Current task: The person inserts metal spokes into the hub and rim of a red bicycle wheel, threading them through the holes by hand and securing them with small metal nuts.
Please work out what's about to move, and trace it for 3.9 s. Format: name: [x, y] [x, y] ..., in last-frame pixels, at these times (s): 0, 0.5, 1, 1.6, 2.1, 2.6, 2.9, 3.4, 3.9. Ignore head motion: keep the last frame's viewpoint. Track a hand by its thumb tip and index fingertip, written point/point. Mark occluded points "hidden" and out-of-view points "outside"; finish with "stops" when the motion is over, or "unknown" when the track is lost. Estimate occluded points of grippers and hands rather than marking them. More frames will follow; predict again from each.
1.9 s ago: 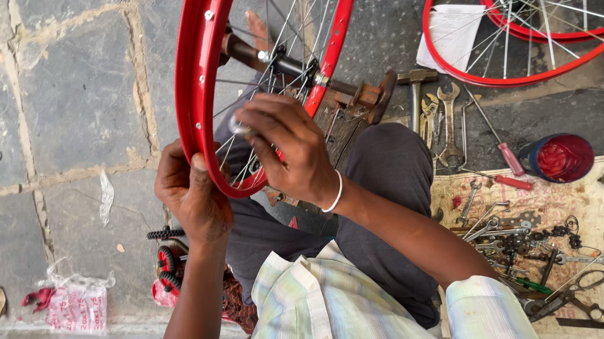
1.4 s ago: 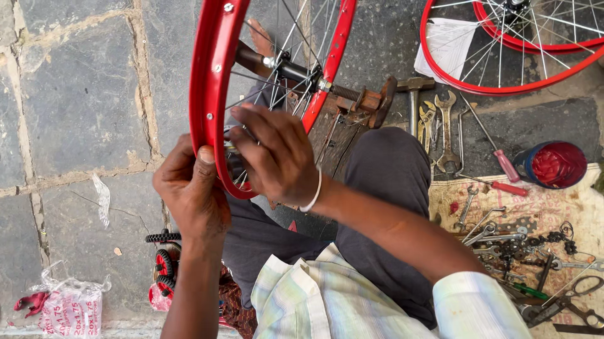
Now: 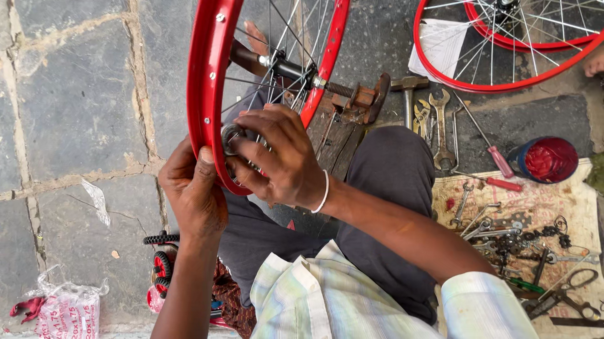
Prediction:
round metal spoke wrench: [232, 138] [222, 139] [226, 145] [222, 139] [227, 150] [277, 174] [301, 160] [237, 154] [228, 132]
left hand: [205, 152]/[210, 130] [197, 160]/[193, 145] [204, 160]/[214, 147] [200, 155]/[210, 139] [199, 153]/[203, 143] [228, 183]/[228, 173] [245, 180]/[245, 168] [220, 169]/[222, 168] [201, 145]/[209, 140]
right hand: [238, 168]/[242, 147] [234, 165]/[213, 128] [230, 154]/[226, 127] [232, 151]/[219, 130] [220, 150]/[217, 136] [283, 177]/[286, 160] [306, 172]/[303, 168] [240, 161]/[234, 136] [233, 146]/[235, 137]

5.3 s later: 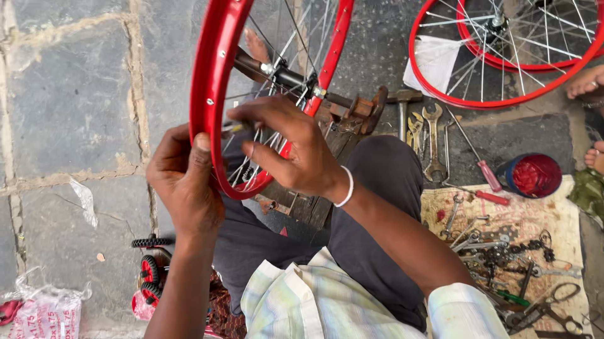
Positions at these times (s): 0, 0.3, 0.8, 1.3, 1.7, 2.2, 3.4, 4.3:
round metal spoke wrench: [238, 127] [237, 129] [239, 134] [255, 135] [226, 119] [223, 130] [238, 144] [236, 139]
left hand: [201, 137]/[206, 131] [204, 135]/[208, 135] [215, 138]/[221, 128] [208, 147]/[208, 129] [193, 126]/[199, 121] [196, 132]/[202, 129] [210, 156]/[219, 149] [209, 148]/[213, 147]
right hand: [252, 145]/[245, 113] [233, 151]/[210, 117] [241, 142]/[237, 118] [249, 151]/[258, 129] [229, 149]/[217, 98] [223, 131]/[225, 116] [238, 165]/[229, 143] [227, 151]/[222, 127]

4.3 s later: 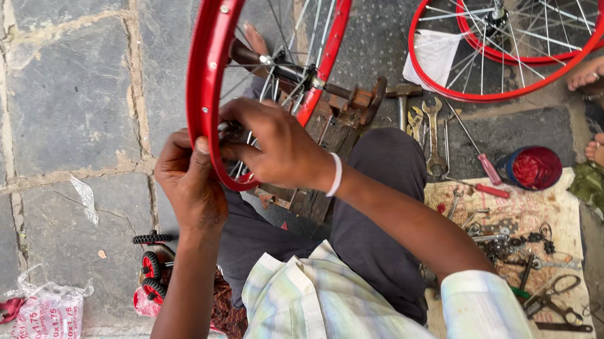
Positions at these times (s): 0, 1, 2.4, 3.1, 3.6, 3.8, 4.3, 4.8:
red spoked bicycle wheel: [279, 68] [283, 65] [289, 69] [299, 74] [280, 94] [272, 94] [280, 79] [287, 76]
round metal spoke wrench: [229, 133] [216, 125] [232, 112] [323, 166] [271, 184] [252, 162] [251, 105] [248, 99]
left hand: [202, 142]/[206, 141] [190, 137]/[195, 121] [204, 119]/[207, 112] [263, 179]/[268, 172] [240, 197]/[254, 180] [225, 186]/[233, 181] [203, 106]/[216, 130] [221, 111]/[229, 100]
right hand: [220, 145]/[215, 121] [215, 140]/[210, 107] [218, 127]/[222, 99] [326, 169]/[319, 168] [274, 198]/[276, 175] [250, 171]/[246, 147] [242, 121]/[252, 92] [247, 111]/[251, 83]

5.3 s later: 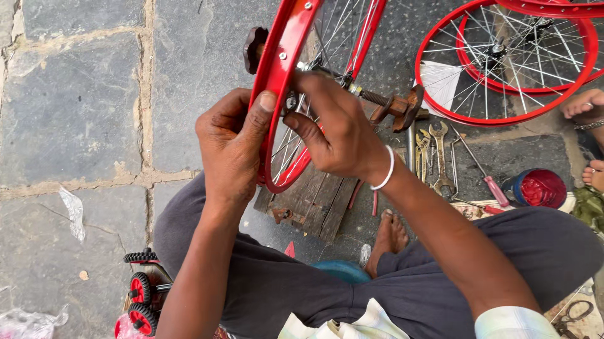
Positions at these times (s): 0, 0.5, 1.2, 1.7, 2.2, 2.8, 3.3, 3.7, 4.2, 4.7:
round metal spoke wrench: [292, 99] [276, 106] [275, 111] [280, 102] [264, 114] [270, 113] [272, 113] [286, 108] [276, 103] [276, 108]
left hand: [268, 95]/[277, 103] [252, 104]/[263, 100] [255, 108]/[263, 99] [235, 106]/[233, 122] [239, 115]/[239, 115] [247, 111]/[252, 110] [245, 104]/[244, 102] [242, 101]/[245, 112] [246, 106]/[249, 106] [252, 107]/[257, 109]
right hand: [292, 120]/[300, 87] [268, 122]/[276, 93] [263, 130]/[275, 109] [276, 121]/[288, 94] [257, 139]/[245, 93] [266, 128]/[273, 105] [277, 110]/[275, 100] [298, 108]/[292, 77] [287, 109]/[281, 99] [268, 137]/[269, 101]

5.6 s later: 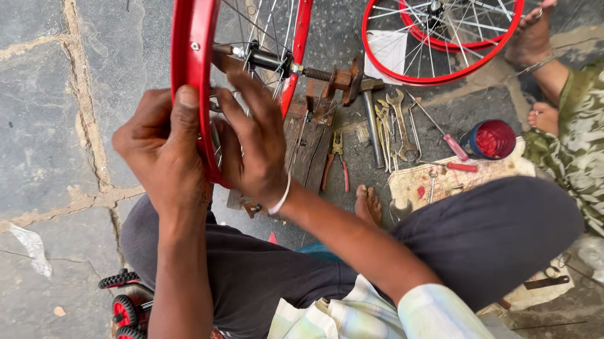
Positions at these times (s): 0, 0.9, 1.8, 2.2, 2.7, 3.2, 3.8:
red spoked bicycle wheel: [253, 58] [246, 54] [258, 61] [258, 57] [256, 54] [259, 51] [265, 55]
round metal spoke wrench: [215, 105] [223, 105] [221, 107] [218, 113] [217, 84] [209, 97] [220, 92]
left hand: [187, 88]/[201, 100] [199, 103]/[213, 107] [192, 112]/[198, 112] [190, 109]/[194, 105] [176, 113]/[179, 114] [186, 98]/[188, 93] [197, 108]/[200, 99]
right hand: [220, 112]/[220, 93] [221, 121]/[222, 93] [231, 131]/[217, 97] [222, 119]/[220, 101] [213, 98]/[207, 58] [204, 100]/[209, 76] [212, 111]/[205, 82]

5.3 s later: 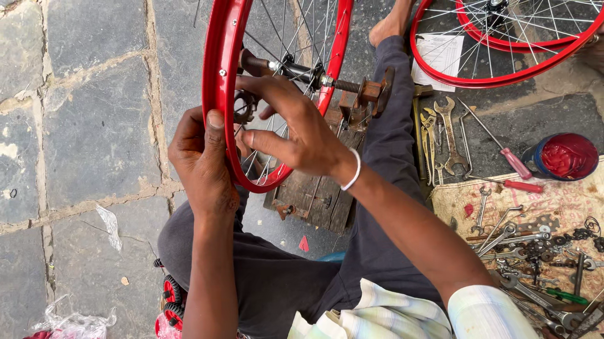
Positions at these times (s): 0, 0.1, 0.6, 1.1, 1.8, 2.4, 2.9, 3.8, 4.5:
round metal spoke wrench: [243, 106] [244, 112] [252, 120] [245, 119] [258, 111] [248, 127] [268, 136] [243, 128] [244, 124]
left hand: [212, 115]/[224, 113] [215, 119]/[226, 119] [230, 122]/[242, 108] [226, 131]/[239, 116] [222, 121]/[227, 110] [226, 124]/[231, 118] [216, 151]/[222, 153] [221, 145]/[229, 132] [222, 137]/[232, 126]
right hand: [240, 136]/[229, 82] [246, 137]/[222, 89] [246, 133]/[254, 120] [246, 137]/[255, 121] [254, 125]/[256, 92] [239, 129]/[244, 111] [267, 159]/[279, 139] [246, 144]/[242, 118] [243, 143]/[237, 120]

